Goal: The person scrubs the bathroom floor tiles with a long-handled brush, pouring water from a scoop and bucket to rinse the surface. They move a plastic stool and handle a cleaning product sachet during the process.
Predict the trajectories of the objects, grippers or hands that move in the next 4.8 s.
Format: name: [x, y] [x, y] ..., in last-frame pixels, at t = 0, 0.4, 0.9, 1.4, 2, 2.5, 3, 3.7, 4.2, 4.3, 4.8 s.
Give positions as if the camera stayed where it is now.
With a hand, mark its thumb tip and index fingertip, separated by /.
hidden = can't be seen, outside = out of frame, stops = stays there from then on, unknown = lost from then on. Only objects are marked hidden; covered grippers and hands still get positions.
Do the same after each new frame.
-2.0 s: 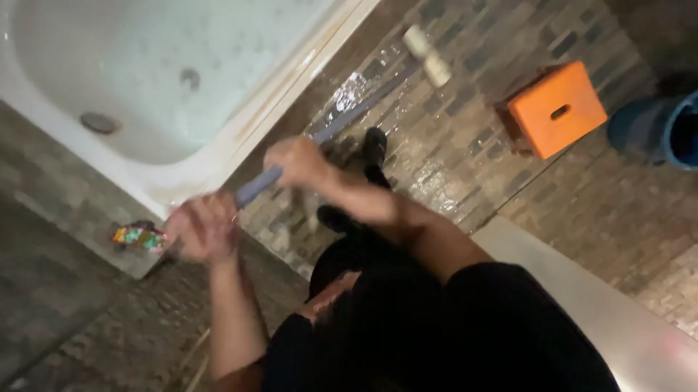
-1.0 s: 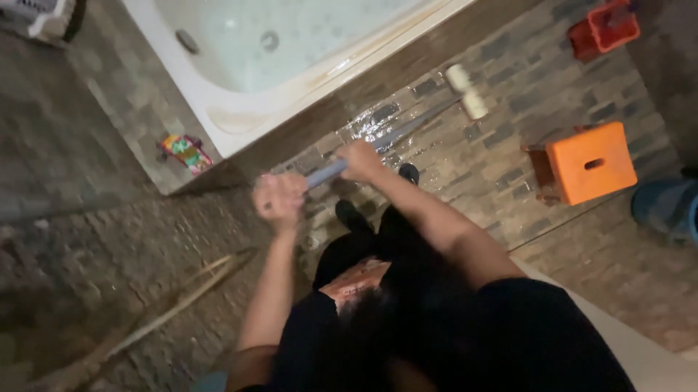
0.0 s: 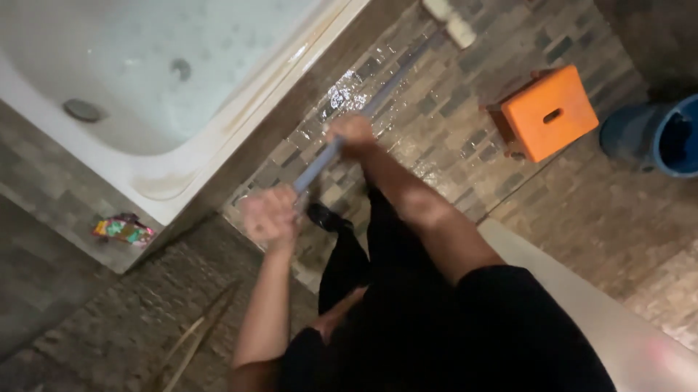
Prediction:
long-handled floor brush: [369, 111] [336, 167] [372, 147] [351, 171] [386, 143] [426, 115] [458, 123] [472, 155] [478, 177] [477, 188] [482, 213]
orange plastic stool: [549, 114] [549, 114] [549, 114] [549, 114] [549, 114] [549, 114] [549, 114] [549, 114] [566, 179] [569, 185] [571, 205]
left hand: [263, 209]/[273, 221] [136, 279]/[182, 292] [194, 239]/[228, 253] [103, 322]/[161, 326] [183, 233]/[231, 254] [246, 177]/[278, 206] [288, 143]/[305, 174] [328, 165]/[334, 197] [342, 178]/[344, 209] [348, 178]/[347, 210] [368, 187]/[361, 222]
right hand: [326, 143]/[333, 144] [280, 197]/[286, 192] [325, 168]/[327, 160] [294, 192]/[299, 190] [328, 173]/[333, 167] [371, 138]/[376, 133] [396, 138]/[399, 136] [407, 161]/[412, 159] [412, 181]/[417, 179] [412, 188]/[418, 186] [416, 203]/[420, 201]

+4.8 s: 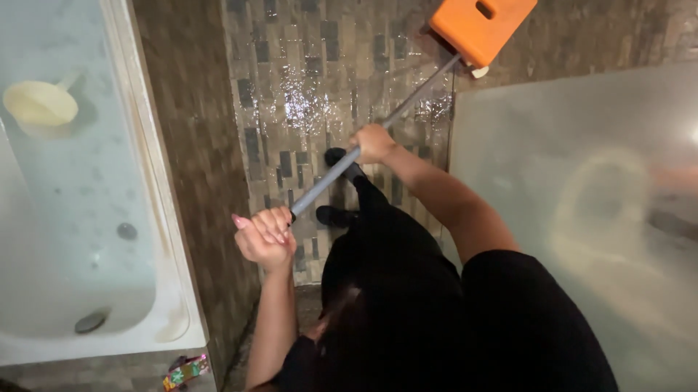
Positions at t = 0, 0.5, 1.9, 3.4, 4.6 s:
long-handled floor brush: [387, 123] [372, 143] [317, 102] outside outside
orange plastic stool: [482, 22] [476, 39] [446, 64] [536, 11] outside
left hand: [230, 221]/[263, 245] [207, 279]/[247, 292] [202, 213]/[229, 221] [307, 31]/[326, 44] [533, 54]/[533, 35]
right hand: [352, 157]/[355, 152] [340, 178]/[339, 174] [337, 115]/[332, 88] [529, 8]/[526, 16] [561, 60]/[552, 60]

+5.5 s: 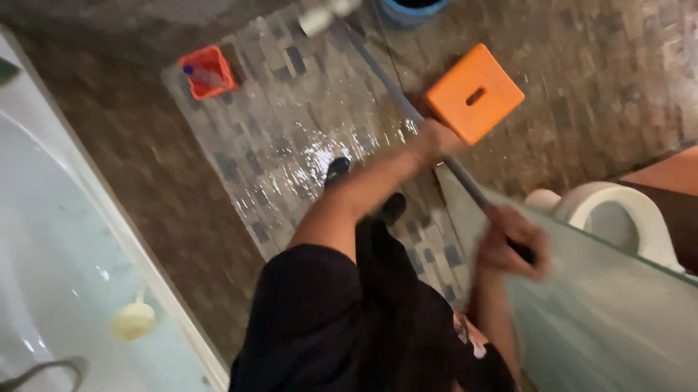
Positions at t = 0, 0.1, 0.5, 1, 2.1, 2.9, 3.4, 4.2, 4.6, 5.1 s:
long-handled floor brush: [414, 117] [429, 136] [413, 107] [422, 111] [198, 373] [286, 362] [294, 357] [235, 372] [212, 357] [217, 348]
cream plastic water scoop: [133, 320] [133, 320] [133, 320] [133, 320] [133, 320] [133, 320] [156, 298] [68, 359] [121, 260] [146, 164]
left hand: [458, 146]/[463, 142] [480, 181]/[471, 178] [459, 150]/[463, 148] [475, 144]/[469, 142] [181, 350]/[195, 343] [263, 334]/[272, 331] [273, 331]/[282, 330] [224, 348]/[241, 349] [203, 331]/[220, 329] [207, 327]/[227, 333]
right hand: [553, 270]/[525, 232] [586, 286]/[551, 279] [521, 259]/[515, 248] [588, 261]/[548, 242] [179, 293]/[174, 290] [168, 281]/[150, 264] [194, 252]/[187, 246] [148, 301]/[154, 301] [205, 223]/[210, 228] [200, 139]/[207, 146]

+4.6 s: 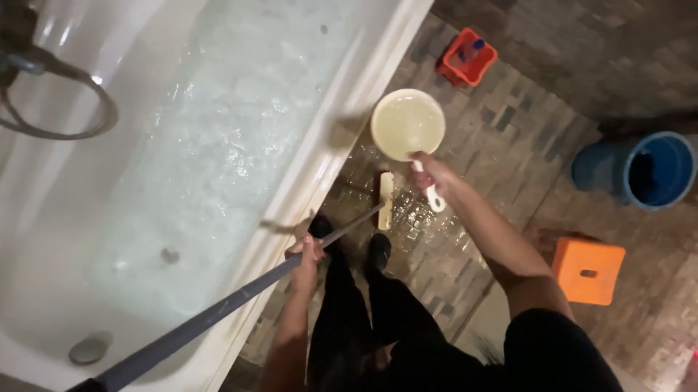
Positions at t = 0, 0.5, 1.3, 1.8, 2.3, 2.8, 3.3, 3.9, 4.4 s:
long-handled floor brush: [289, 265] [307, 263] [335, 267] [354, 261] [364, 252] [381, 252] [385, 257] [348, 278] [311, 289]
cream plastic water scoop: [408, 126] [469, 80] [522, 195] [649, 151] [580, 234] [593, 204] [577, 224] [557, 249] [485, 271]
left hand: [307, 235]/[319, 248] [318, 236]/[326, 259] [349, 242]/[356, 257] [371, 237]/[373, 251] [386, 229]/[386, 242] [402, 231]/[396, 246] [407, 237]/[401, 250] [363, 255]/[364, 271] [342, 277]/[344, 283]
right hand: [410, 157]/[407, 165] [447, 94]/[450, 105] [497, 194]/[492, 195] [599, 143]/[599, 149] [542, 234]/[538, 236] [537, 209]/[532, 206] [640, 184]/[652, 177] [513, 255]/[516, 251] [446, 258]/[442, 256]

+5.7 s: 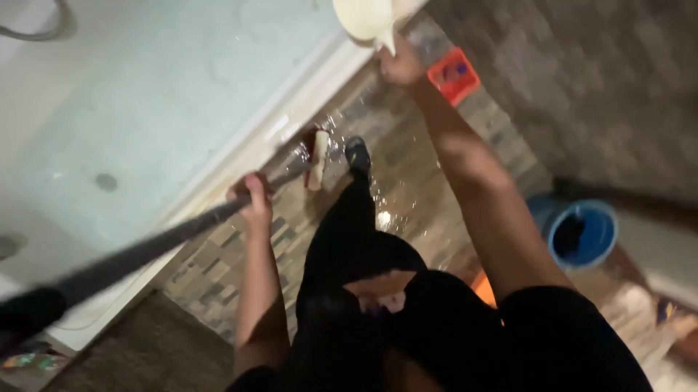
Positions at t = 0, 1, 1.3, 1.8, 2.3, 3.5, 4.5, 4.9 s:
long-handled floor brush: [232, 207] [278, 195] [306, 198] [373, 274] [475, 384] [525, 363] [561, 388] [553, 391]
cream plastic water scoop: [365, 15] [286, 13] [262, 20] [276, 42] [327, 118] [344, 181] [338, 244] [337, 220]
left hand: [252, 176]/[264, 180] [270, 217]/[280, 220] [297, 211]/[320, 208] [347, 261]/[371, 250] [452, 380]/[466, 355] [503, 367]/[510, 342] outside/[537, 365] outside/[533, 368]
right hand: [381, 45]/[378, 41] [295, 44]/[306, 45] [287, 36]/[302, 43] [317, 49]/[328, 47] [365, 113]/[376, 112] [362, 180]/[367, 177] [359, 238]/[360, 238] [361, 219]/[357, 215]

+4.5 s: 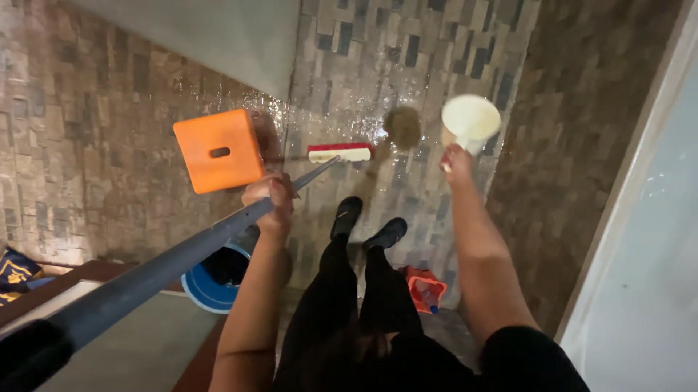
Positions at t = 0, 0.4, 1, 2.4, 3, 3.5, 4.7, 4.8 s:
long-handled floor brush: [256, 211] [258, 200] [293, 183] [561, 160] [473, 111] [433, 129] [399, 151] [398, 143]
cream plastic water scoop: [470, 120] [471, 137] [618, 69] [651, 182] [661, 170] [592, 56] [446, 45] [445, 17]
left hand: [275, 182]/[286, 205] [277, 173]/[286, 197] [321, 160]/[322, 181] [588, 137]/[556, 164] [511, 103]/[498, 124] [475, 106]/[471, 118] [435, 113]/[427, 138] [432, 107]/[425, 133]
right hand: [447, 139]/[447, 140] [444, 153]/[448, 152] [536, 113]/[540, 114] [623, 202]/[615, 211] [636, 217]/[628, 228] [581, 50]/[585, 54] [433, 80]/[438, 79] [426, 65]/[434, 55]

